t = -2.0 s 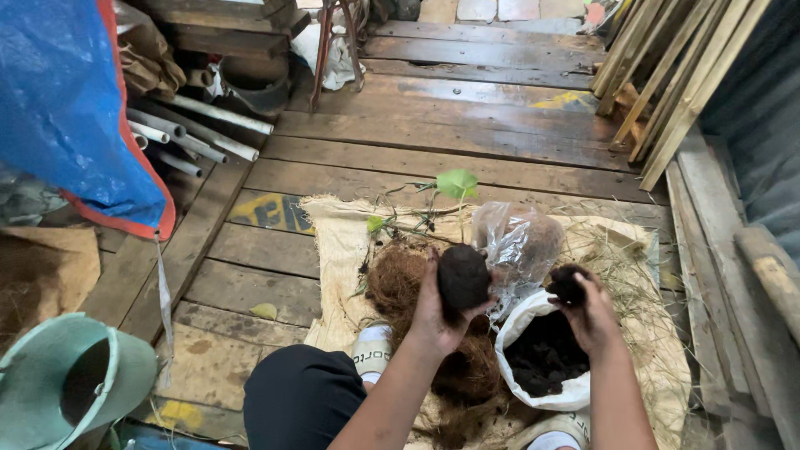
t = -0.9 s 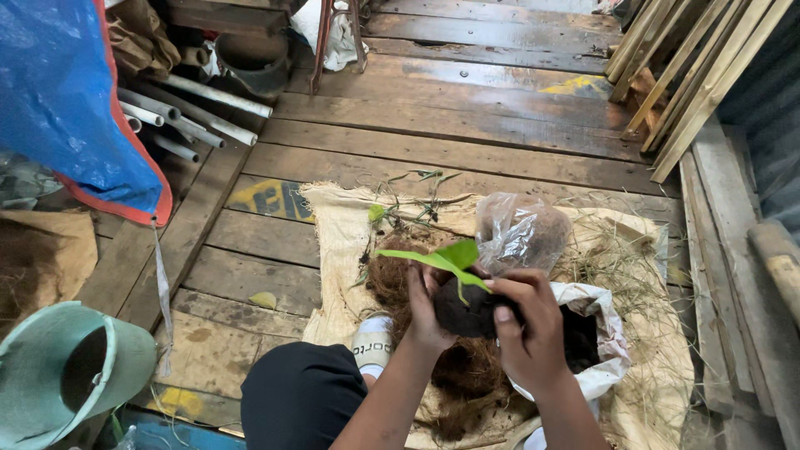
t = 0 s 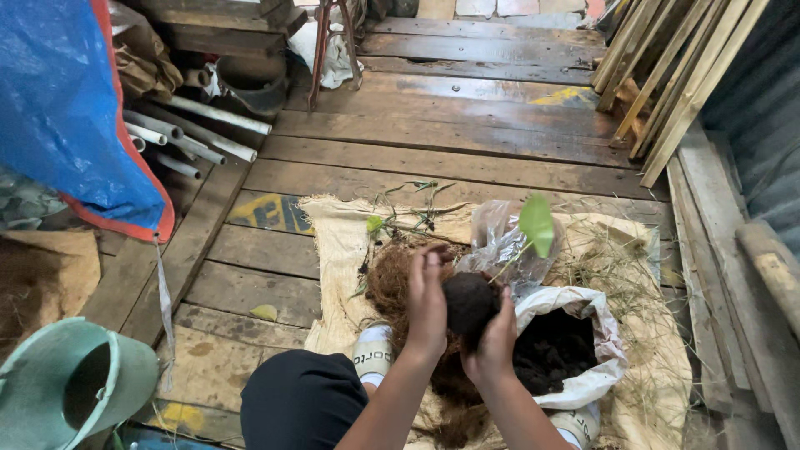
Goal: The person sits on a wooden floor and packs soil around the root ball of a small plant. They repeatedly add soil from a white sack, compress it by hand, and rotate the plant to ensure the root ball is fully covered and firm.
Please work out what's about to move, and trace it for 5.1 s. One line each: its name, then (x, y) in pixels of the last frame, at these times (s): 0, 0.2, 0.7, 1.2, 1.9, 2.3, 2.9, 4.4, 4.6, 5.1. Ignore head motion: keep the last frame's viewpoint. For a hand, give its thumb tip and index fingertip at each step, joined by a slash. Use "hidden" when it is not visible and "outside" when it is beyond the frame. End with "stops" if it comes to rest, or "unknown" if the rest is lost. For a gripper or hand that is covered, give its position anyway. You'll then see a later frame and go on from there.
small plant with dark soil root ball: (469, 301) (480, 286) (455, 283) (472, 291) (476, 298) (481, 300) (490, 298) (519, 236) (514, 237) (515, 254)
left hand: (430, 257)/(443, 250) (453, 273)/(463, 261) (459, 278)/(447, 253) (492, 306)/(470, 267) (490, 304)/(473, 269) (493, 298)/(481, 274) (502, 307)/(484, 277) (517, 262)/(496, 201) (513, 252)/(496, 205) (531, 286)/(501, 219)
right hand: (509, 291)/(481, 276) (519, 286)/(494, 270) (488, 296)/(498, 254) (494, 298)/(487, 263) (499, 307)/(495, 287) (504, 302)/(493, 293) (519, 324)/(509, 280) (552, 257)/(540, 203) (538, 254)/(530, 208) (563, 257)/(523, 222)

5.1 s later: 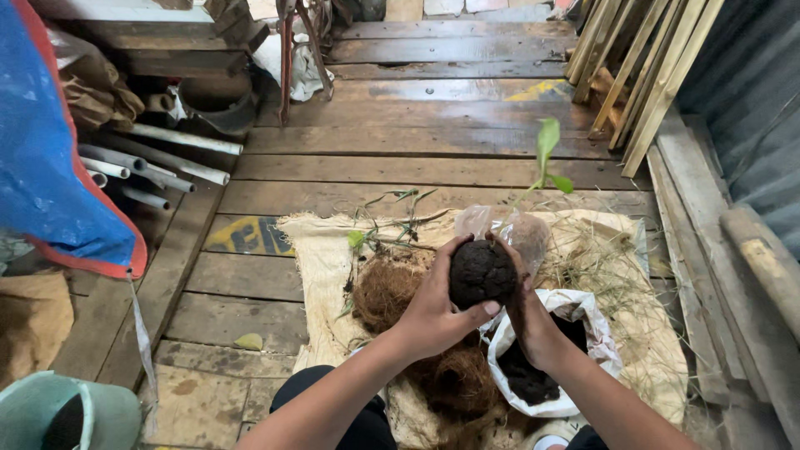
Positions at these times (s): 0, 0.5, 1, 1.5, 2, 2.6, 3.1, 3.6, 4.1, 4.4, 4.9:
small plant with dark soil root ball: (482, 274) (493, 283) (499, 292) (501, 299) (500, 305) (490, 312) (490, 315) (508, 309) (508, 300) (496, 293) (500, 289)
left hand: (499, 309)/(468, 237) (465, 284)/(477, 243) (482, 299)/(480, 252) (490, 309)/(484, 264) (495, 321)/(485, 273) (468, 307)/(488, 276) (468, 294)/(489, 273) (509, 343)/(493, 283) (512, 356)/(494, 269) (505, 341)/(481, 254) (486, 320)/(474, 241)
right hand: (530, 278)/(491, 238) (521, 287)/(503, 252) (530, 292)/(513, 256) (519, 294)/(509, 269) (538, 287)/(506, 258) (530, 314)/(506, 269) (486, 312)/(495, 275) (549, 287)/(517, 266) (566, 284)/(523, 261) (547, 304)/(519, 250) (531, 299)/(514, 250)

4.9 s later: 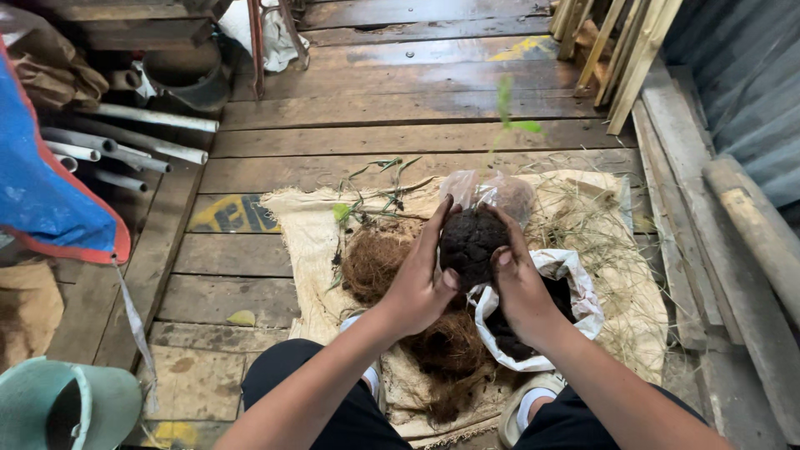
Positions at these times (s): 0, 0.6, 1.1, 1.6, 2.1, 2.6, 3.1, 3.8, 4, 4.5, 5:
small plant with dark soil root ball: (474, 245) (466, 252) (472, 257) (476, 259) (483, 260) (474, 255) (453, 236) (432, 220) (422, 215) (440, 239) (457, 254)
left hand: (457, 275)/(448, 199) (427, 251)/(451, 215) (436, 254)/(456, 217) (461, 282)/(460, 217) (498, 307)/(462, 215) (487, 305)/(451, 217) (464, 277)/(435, 205) (458, 257)/(407, 189) (448, 248)/(398, 180) (424, 244)/(429, 204) (461, 274)/(447, 223)
right hand: (503, 252)/(490, 207) (501, 256)/(479, 214) (510, 248)/(480, 218) (491, 265)/(480, 228) (527, 239)/(484, 229) (522, 256)/(488, 224) (484, 273)/(494, 254) (483, 292)/(485, 286) (467, 312)/(486, 292) (497, 259)/(498, 228) (482, 275)/(475, 223)

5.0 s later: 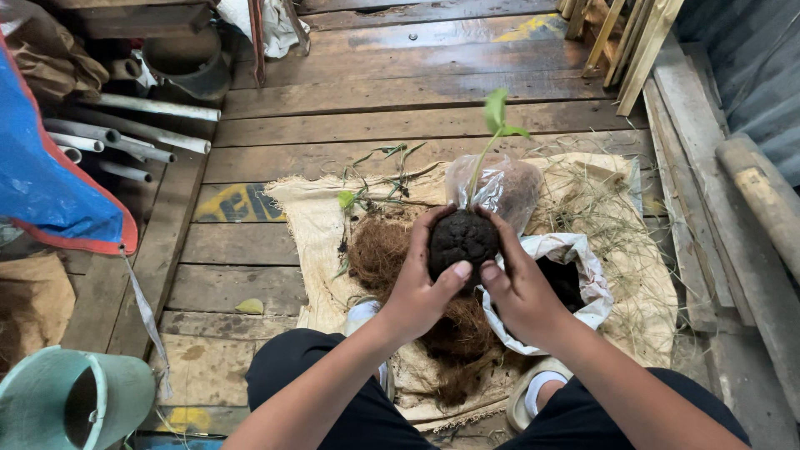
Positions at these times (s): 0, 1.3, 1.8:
small plant with dark soil root ball: (462, 246) (452, 254) (465, 266)
left hand: (467, 267)/(451, 214) (466, 277)/(438, 216) (481, 296)/(457, 228)
right hand: (488, 269)/(481, 214) (503, 263)/(495, 239) (511, 254)/(509, 248)

